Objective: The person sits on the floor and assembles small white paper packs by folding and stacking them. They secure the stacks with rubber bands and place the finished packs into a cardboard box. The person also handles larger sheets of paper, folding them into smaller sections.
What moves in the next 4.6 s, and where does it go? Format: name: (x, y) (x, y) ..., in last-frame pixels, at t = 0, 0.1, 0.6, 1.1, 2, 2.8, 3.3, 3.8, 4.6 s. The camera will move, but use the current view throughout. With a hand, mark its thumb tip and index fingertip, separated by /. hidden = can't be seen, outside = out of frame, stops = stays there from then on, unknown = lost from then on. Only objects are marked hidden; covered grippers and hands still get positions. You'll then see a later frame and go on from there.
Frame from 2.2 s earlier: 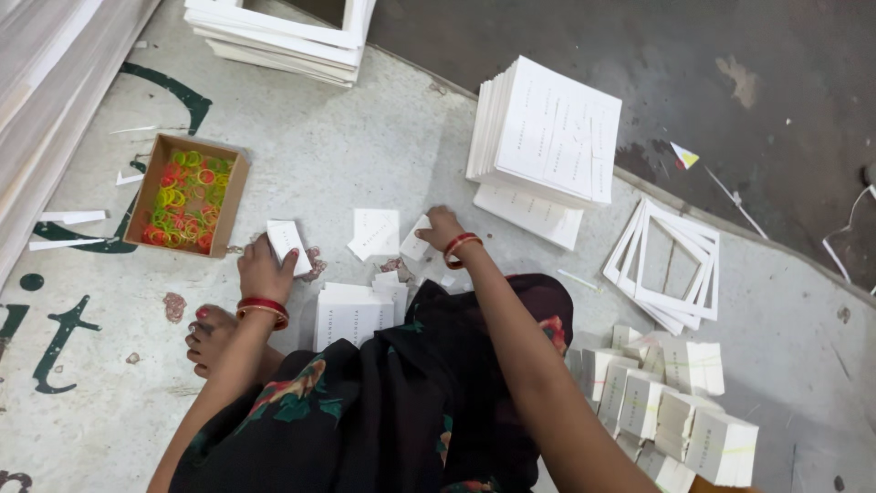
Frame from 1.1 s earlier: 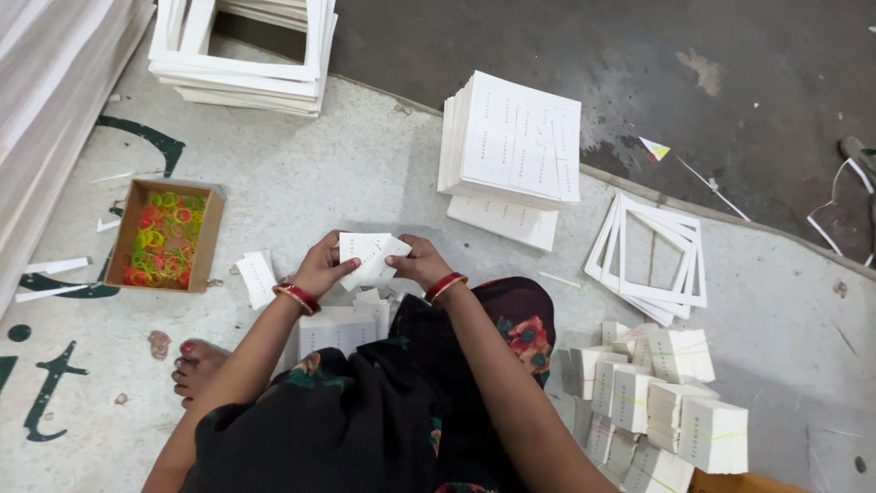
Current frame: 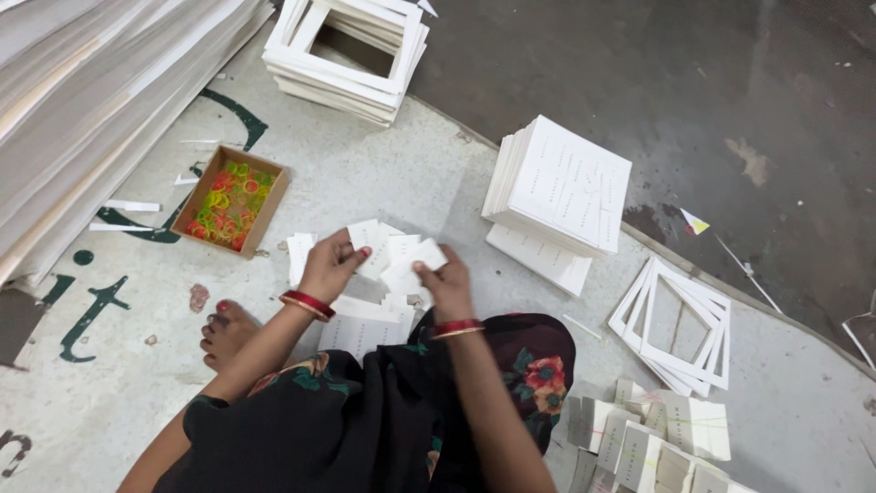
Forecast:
small bunch of white cards: (411, 264) (392, 259) (357, 280) (329, 297) (396, 310) (372, 317) (376, 321) (372, 329) (390, 263)
left hand: (369, 249)/(372, 234) (380, 255)/(380, 237) (361, 283)/(371, 277) (348, 299)/(354, 269) (336, 345)/(311, 310) (343, 359)/(355, 301) (364, 348)/(362, 309) (364, 344)/(353, 320) (366, 326)/(361, 277)
right hand: (412, 263)/(419, 249) (395, 264)/(401, 250) (357, 308)/(356, 246) (327, 330)/(322, 259) (381, 281)/(399, 247) (381, 354)/(393, 311) (379, 350)/(397, 324) (375, 353)/(393, 334) (392, 276)/(386, 252)

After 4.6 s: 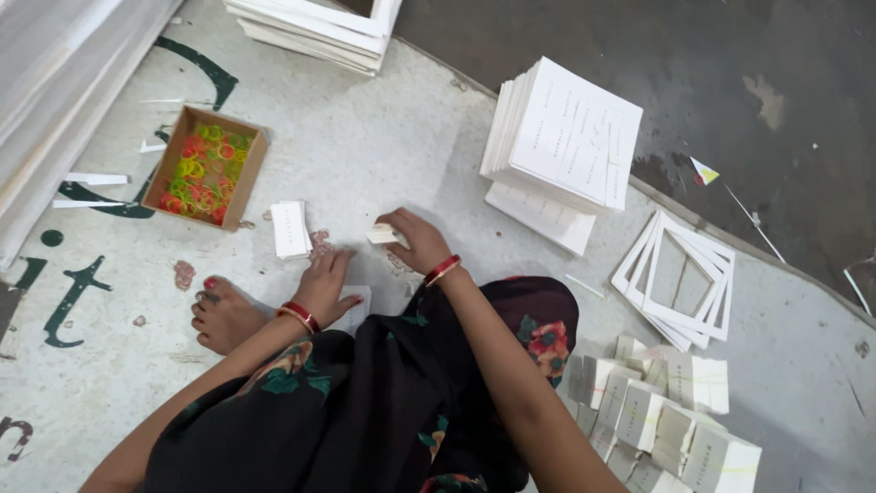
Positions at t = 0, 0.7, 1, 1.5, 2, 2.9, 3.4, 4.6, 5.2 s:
small stack of white cards: (290, 229) (290, 229) (290, 229) (295, 231) (299, 233) (292, 241) (297, 245) (296, 219) (286, 233)
small bunch of white cards: (383, 234) (371, 233) (376, 234) (294, 224) (300, 228) hidden hidden hidden hidden
left hand: (362, 298)/(354, 248) (369, 245)/(365, 217) (371, 244)/(370, 220) (272, 210)/(270, 211) (307, 223)/(292, 218) (303, 267)/(282, 199) (312, 270)/(288, 200) (297, 230)/(298, 212) (303, 258)/(276, 204)
right hand: (386, 247)/(378, 222) (376, 248)/(377, 208) (375, 247)/(379, 215) (289, 216)/(303, 205) (299, 228)/(302, 224) (299, 268)/(301, 209) (312, 268)/(286, 216) (302, 232)/(309, 222) (294, 257)/(289, 201)

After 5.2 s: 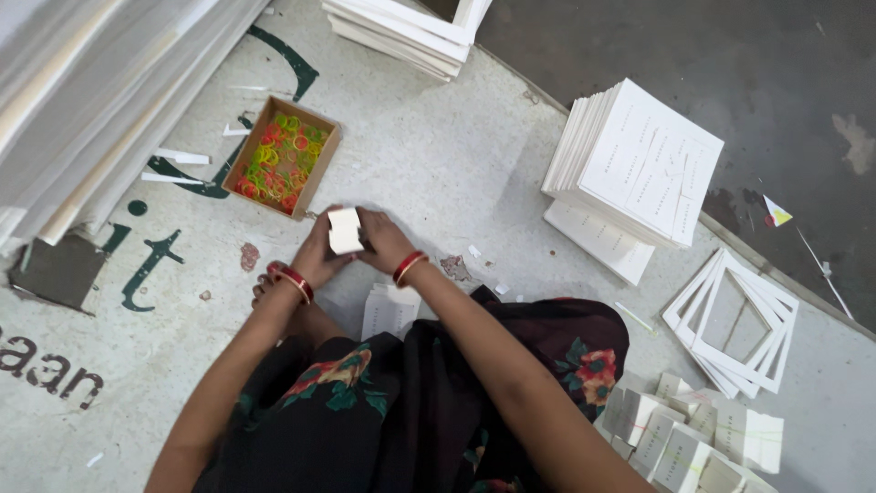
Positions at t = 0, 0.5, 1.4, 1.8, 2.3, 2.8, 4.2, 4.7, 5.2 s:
small stack of white cards: (345, 230) (370, 196) (324, 230) (356, 290) (340, 243) stops
thick stack of printed white tags: (390, 311) (390, 311) (390, 311) (390, 311) (393, 313) (395, 315) (438, 269) (428, 269) (429, 263)
left hand: (357, 256)/(339, 201) (378, 203)/(356, 194) (345, 256)/(323, 213) (346, 294)/(365, 279) (347, 240)/(341, 225) (370, 331)/(396, 277) (414, 278)/(411, 247) (404, 274)/(410, 238) (409, 266)/(412, 246)
right hand: (349, 254)/(351, 200) (413, 213)/(417, 207) (343, 225)/(340, 196) (417, 303)/(427, 277) (386, 337)/(411, 291) (386, 334)/(412, 288) (429, 280)/(446, 240) (422, 279)/(435, 243) (422, 270)/(434, 243)

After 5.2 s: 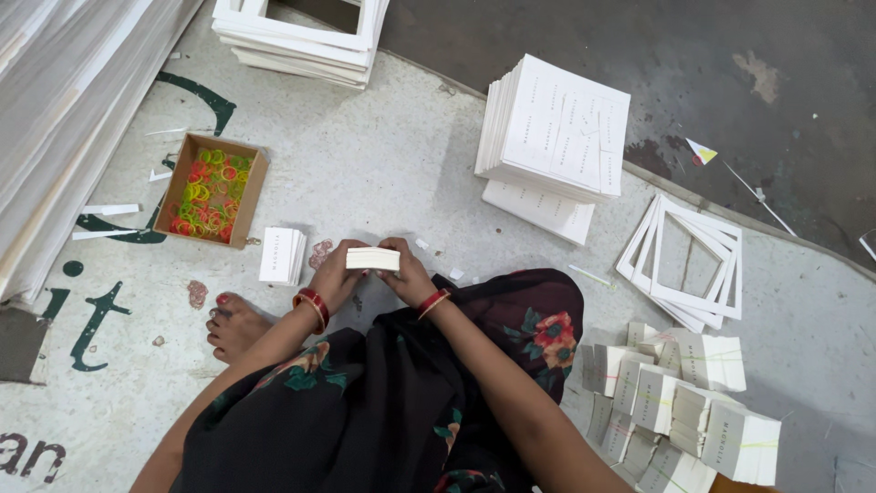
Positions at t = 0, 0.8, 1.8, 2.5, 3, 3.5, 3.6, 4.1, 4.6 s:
thick stack of printed white tags: (372, 259) (374, 251) (343, 268) (361, 272) (364, 263) (367, 280) (367, 277) (352, 267) (260, 244)
left hand: (363, 271)/(362, 250) (363, 263)/(350, 249) (339, 262)/(348, 252) (344, 251)/(359, 245) (375, 288)/(358, 240) (368, 300)/(359, 242) (371, 298)/(359, 240) (358, 285)/(349, 247) (260, 240)/(270, 242)
right hand: (378, 272)/(384, 244) (373, 265)/(398, 252) (411, 260)/(404, 246) (367, 276)/(371, 245) (366, 290)/(373, 237) (364, 303)/(359, 256) (364, 299)/(361, 250) (376, 300)/(363, 258) (315, 248)/(310, 245)

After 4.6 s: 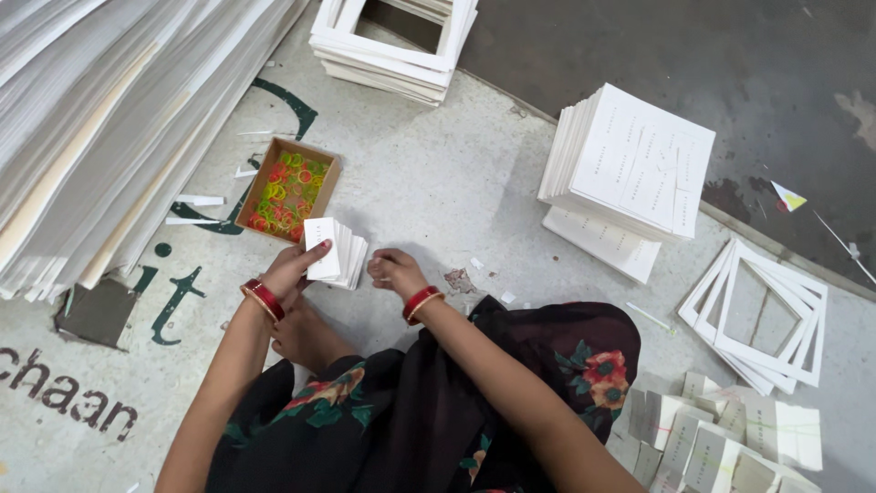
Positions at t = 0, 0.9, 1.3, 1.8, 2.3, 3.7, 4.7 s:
thick stack of printed white tags: (324, 248) (327, 276) (376, 287) (381, 293) (351, 299) (403, 297) (414, 291)
few fanned white cards: hidden hidden hidden hidden (386, 261) (419, 229) (419, 229)
left hand: (325, 244)/(333, 246) (329, 293)/(330, 258) (379, 331)/(377, 268) (359, 336)/(373, 291) (342, 319)/(349, 282) (419, 329)/(409, 259) (422, 323)/(414, 264)
right hand: (373, 256)/(369, 252) (344, 279)/(353, 255) (402, 287)/(406, 259) (409, 267)/(412, 266) (381, 261)/(396, 252) (386, 331)/(409, 275) (441, 272)/(425, 262)

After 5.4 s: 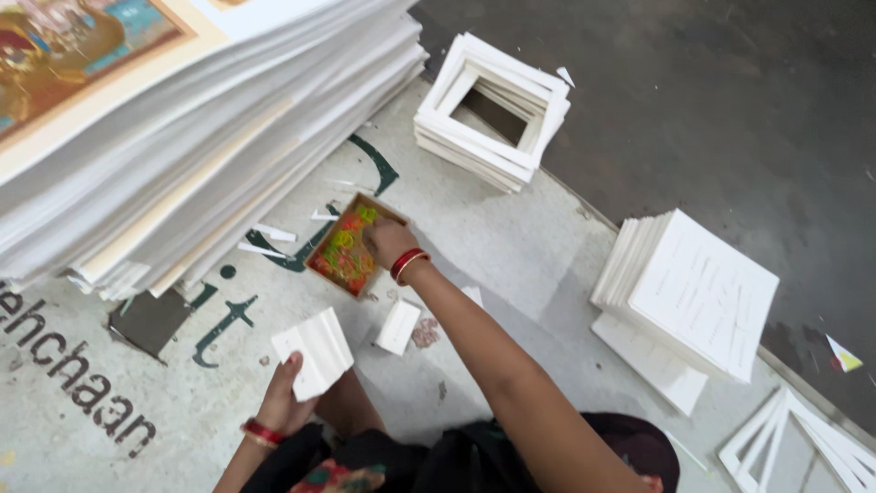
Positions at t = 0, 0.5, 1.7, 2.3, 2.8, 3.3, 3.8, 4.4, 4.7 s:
thick stack of printed white tags: (313, 353) (309, 342) (454, 414) (440, 389) (401, 366) outside (457, 444) (478, 375) (497, 375)
red rubber band: hidden hidden (514, 394) (498, 430) (400, 377) outside (443, 435) (491, 356) (504, 362)
left hand: (296, 354)/(316, 338) (308, 343)/(318, 312) (437, 427)/(466, 380) (435, 381)/(444, 369) (369, 367)/(412, 335) (453, 439)/(480, 423) (459, 410)/(468, 397) (475, 409)/(462, 330) (463, 359)/(479, 336)
right hand: (371, 242)/(368, 241) (359, 241)/(360, 236) (531, 386)/(521, 391) (511, 444)/(502, 442) (593, 416)/(539, 425) outside/(508, 456) (503, 420)/(482, 412) (519, 371)/(508, 365) (520, 382)/(516, 371)

